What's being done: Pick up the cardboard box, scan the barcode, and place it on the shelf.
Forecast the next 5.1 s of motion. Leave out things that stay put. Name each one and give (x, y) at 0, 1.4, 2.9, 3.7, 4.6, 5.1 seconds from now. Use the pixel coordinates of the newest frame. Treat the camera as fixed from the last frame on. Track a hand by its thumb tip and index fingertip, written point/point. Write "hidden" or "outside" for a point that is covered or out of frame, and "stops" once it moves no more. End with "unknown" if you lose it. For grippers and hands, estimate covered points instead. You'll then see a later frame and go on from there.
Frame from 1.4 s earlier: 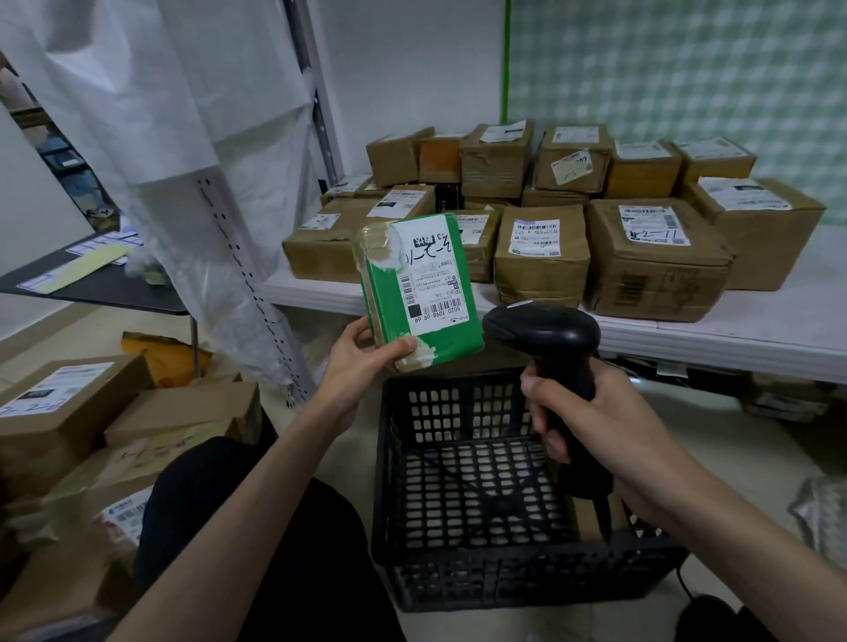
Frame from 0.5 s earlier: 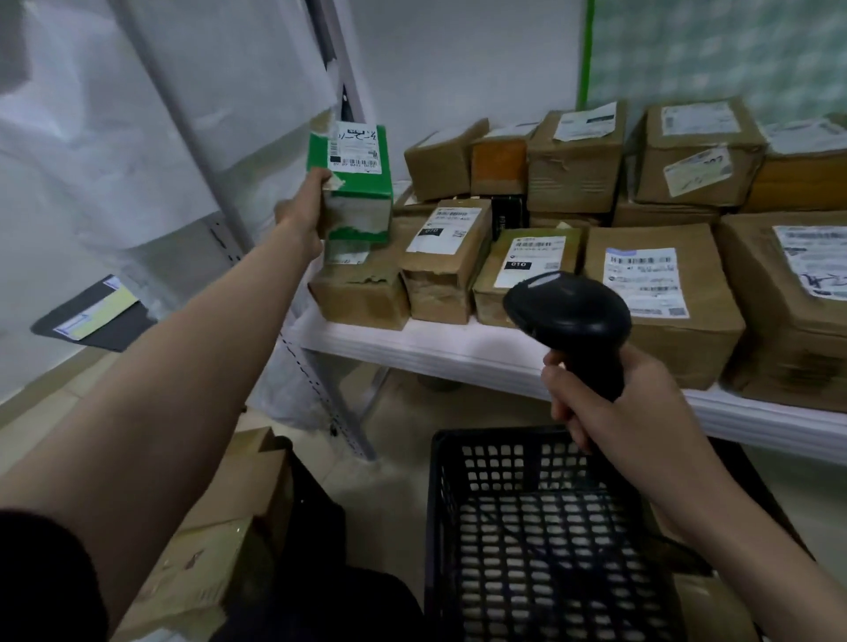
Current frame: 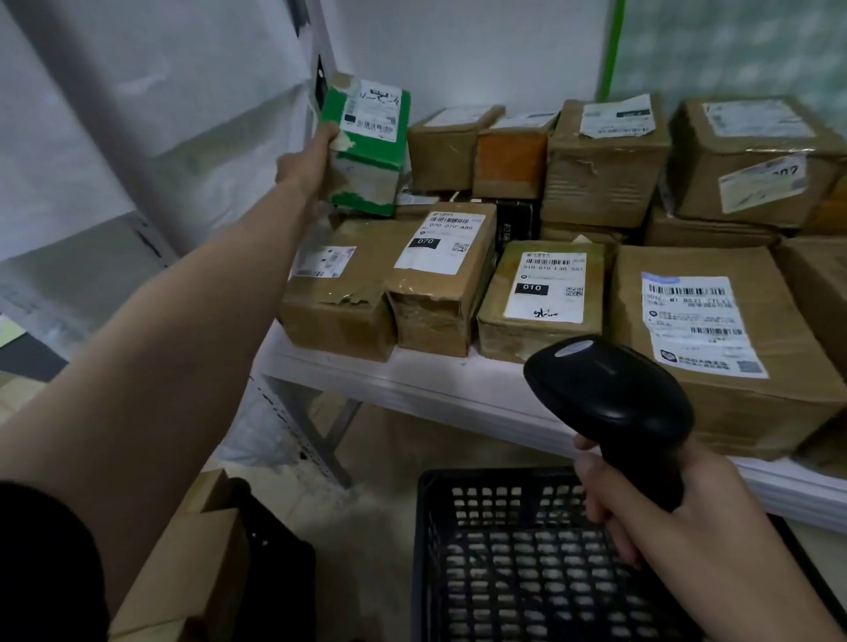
green and white box: (364, 146) (377, 162) stops
black barcode scanner: (622, 417) outside outside outside outside outside
left hand: (339, 124)/(333, 152) (615, 623)/(588, 526) outside/(732, 636) outside/(623, 501) outside/(683, 636) outside/(675, 597)
right hand: (575, 457)/(579, 470) outside outside outside outside outside

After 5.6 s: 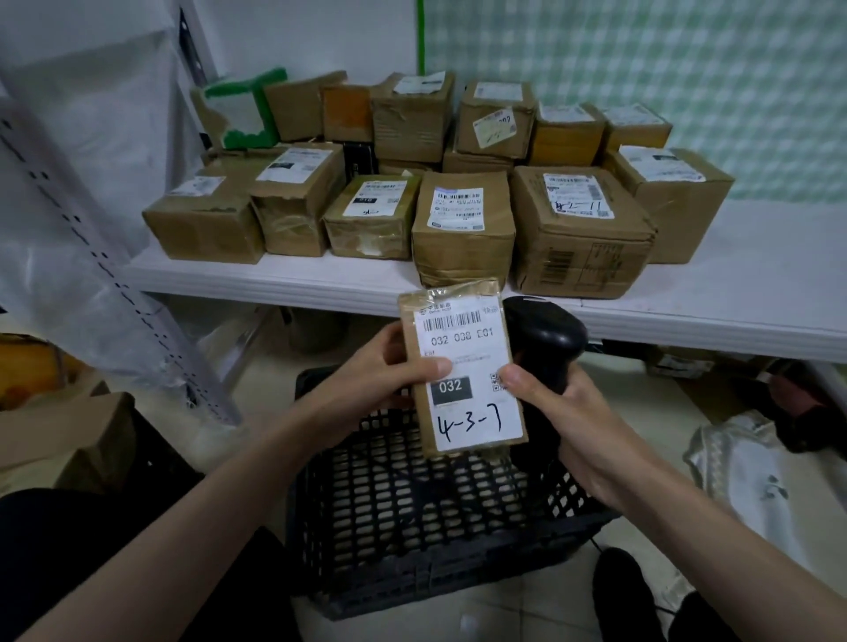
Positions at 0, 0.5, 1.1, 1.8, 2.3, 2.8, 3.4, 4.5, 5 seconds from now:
black barcode scanner: (545, 344) (558, 351) (543, 370) (471, 291) (385, 279) (395, 276) (410, 303) (633, 402) (647, 389)
small cardboard box marked 4-3-7: (462, 369) (427, 358) (425, 357) (306, 243) (199, 149) (215, 158) (230, 144) hidden hidden
small cardboard box marked 2-1-5 in blue: (500, 425) (500, 425) (500, 425) (500, 425) hidden hidden hidden (516, 412) (512, 418)
left hand: (448, 369)/(434, 327) (428, 356)/(412, 319) (437, 354)/(410, 314) (279, 229)/(294, 241) (162, 104)/(180, 126) (183, 109)/(200, 127) (212, 121)/(181, 97) (527, 434)/(501, 394) (525, 438)/(498, 380)
right hand: (504, 374)/(500, 342) (521, 375)/(521, 382) (511, 393)/(515, 411) (436, 306)/(431, 309) (354, 296)/(353, 298) (373, 295)/(371, 299) (385, 323)/(383, 328) (622, 430)/(618, 423) (632, 413)/(629, 404)

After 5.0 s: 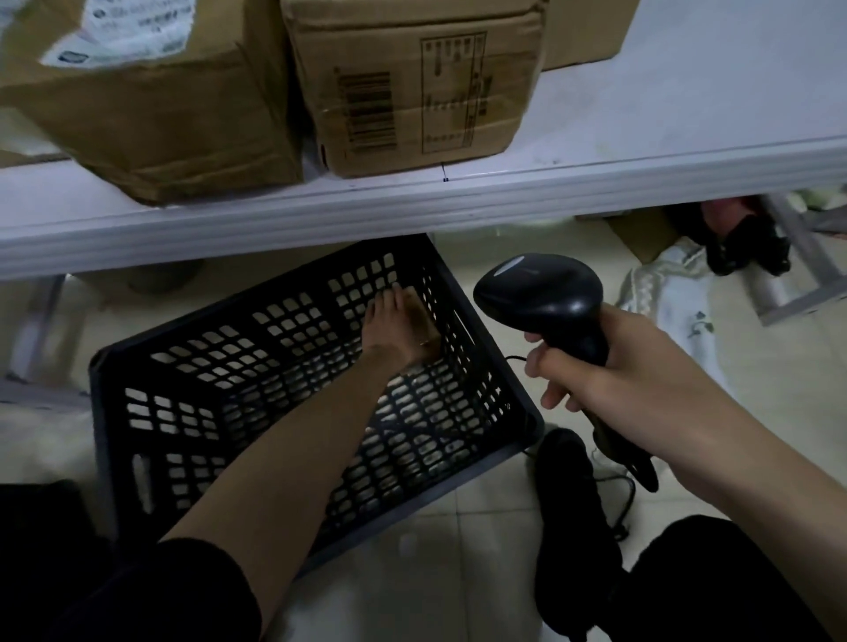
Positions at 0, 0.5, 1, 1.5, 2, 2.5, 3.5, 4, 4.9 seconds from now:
black barcode scanner: (553, 311) (490, 330) (292, 355) (286, 291) (311, 284) (332, 297) (194, 507) (9, 296) (65, 212)
small cardboard box marked 2-1-5 in blue: (417, 327) (347, 370) outside outside outside outside (4, 319) outside outside
left hand: (434, 349)/(392, 283) (374, 390)/(316, 298) (129, 469)/outside outside outside (54, 393)/(80, 269) (66, 424)/(39, 268) outside outside
right hand: (532, 354)/(528, 341) (474, 387)/(465, 376) (235, 421)/(245, 393) (173, 334)/(241, 309) (196, 337)/(217, 307) (208, 353)/(264, 311) (106, 564)/(146, 625) outside outside/(42, 328)

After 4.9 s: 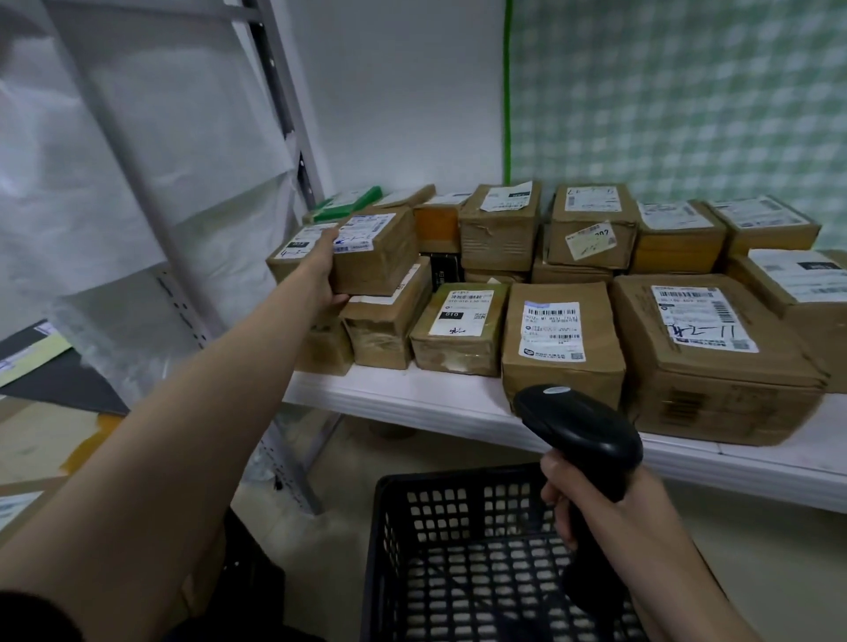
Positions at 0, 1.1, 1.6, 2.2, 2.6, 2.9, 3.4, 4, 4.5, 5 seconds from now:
black barcode scanner: (586, 446) (568, 554) outside outside (795, 636) (788, 607) (713, 521) (486, 560) (438, 576) outside
small cardboard box marked 2-1-5 in blue: (372, 250) (367, 269) stops
black plastic crate: (510, 569) outside outside outside (757, 624) (845, 630) outside stops
black crate full of parcels: (185, 582) (185, 582) (185, 582) (185, 582) (185, 582) (185, 582) (185, 582) (185, 582) (185, 582) outside
left hand: (344, 225)/(344, 252) (411, 566)/(378, 553) outside/(372, 600) (467, 612)/(448, 539) (556, 572)/(557, 511) (617, 560)/(617, 515) (612, 542)/(580, 488) (292, 538)/(266, 490) outside/(245, 625) outside
right hand: (542, 459)/(547, 489) (533, 574)/(538, 580) outside outside outside (757, 628)/(760, 636) (681, 542)/(682, 542) (466, 596)/(474, 590) (414, 609)/(417, 611) outside

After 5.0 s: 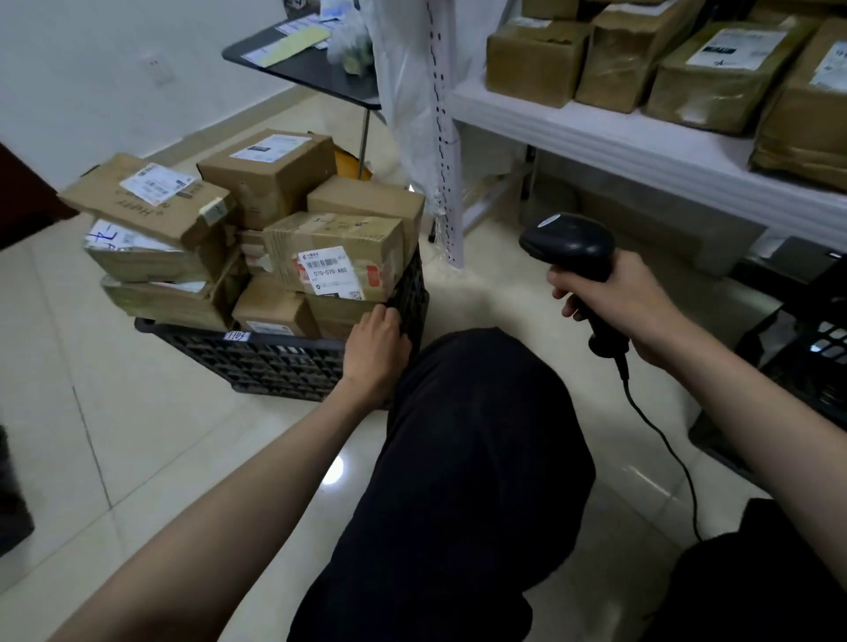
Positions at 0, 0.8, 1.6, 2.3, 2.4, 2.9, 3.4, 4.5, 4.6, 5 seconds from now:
black barcode scanner: (577, 258) (606, 272) (702, 294) (843, 333) outside outside (844, 291) outside outside outside
black crate full of parcels: (278, 324) (286, 325) (349, 333) (415, 333) (425, 333) (438, 331) (444, 324) stops
cardboard box with red-printed tape: (335, 255) (335, 255) (335, 255) (335, 255) (335, 255) (335, 255) (335, 255) outside outside outside
left hand: (398, 335)/(392, 325) (392, 342)/(385, 334) (476, 370)/(477, 357) (559, 389)/(558, 378) (572, 392)/(572, 384) (598, 390)/(582, 377) (551, 354)/(540, 335) (749, 274)/(770, 127) (763, 255)/(791, 109) (745, 259)/(752, 141)
right hand: (549, 274)/(552, 275) (578, 288)/(578, 290) (664, 312)/(665, 309) (787, 352)/(788, 353) (793, 353)/(792, 355) (844, 338)/(834, 334) (784, 313)/(781, 312) outside outside outside

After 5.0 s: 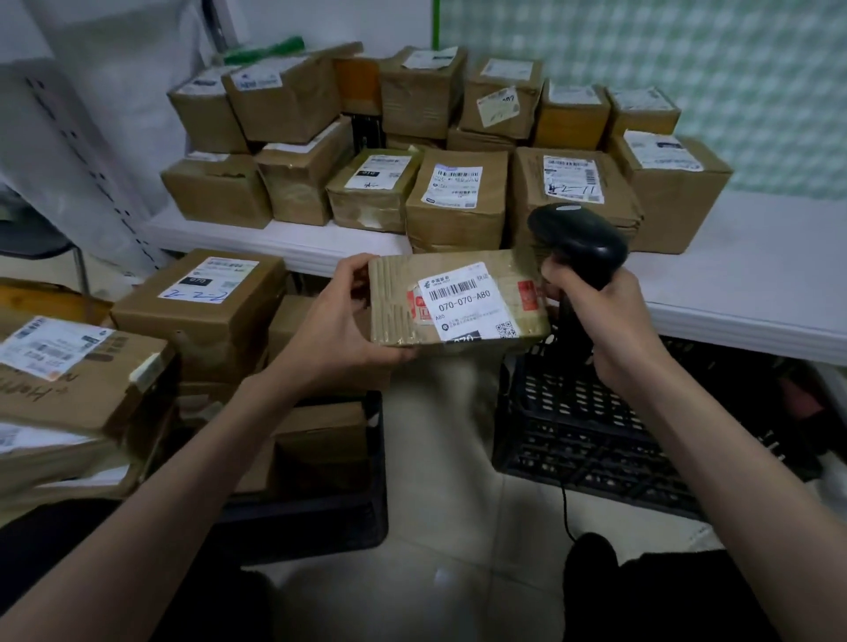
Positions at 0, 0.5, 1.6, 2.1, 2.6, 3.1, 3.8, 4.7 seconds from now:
black barcode scanner: (580, 249) (535, 288) (549, 330) (564, 326) (649, 271) (793, 190) (777, 146) (531, 261)
cardboard box with red-printed tape: (458, 299) (412, 338) (470, 285) (472, 291) (592, 202) (745, 53) hidden (722, 47)
left hand: (413, 354)/(383, 261) (361, 294)/(342, 274) (415, 300)/(380, 245) (408, 305)/(375, 244) (448, 240)/(394, 192) (628, 97)/(565, 105) unknown
right hand: (544, 262)/(547, 256) (496, 311)/(502, 294) (522, 352)/(532, 379) (536, 350)/(544, 373) (611, 300)/(609, 317) (747, 216)/(742, 232) (725, 175)/(761, 173) (512, 289)/(514, 300)

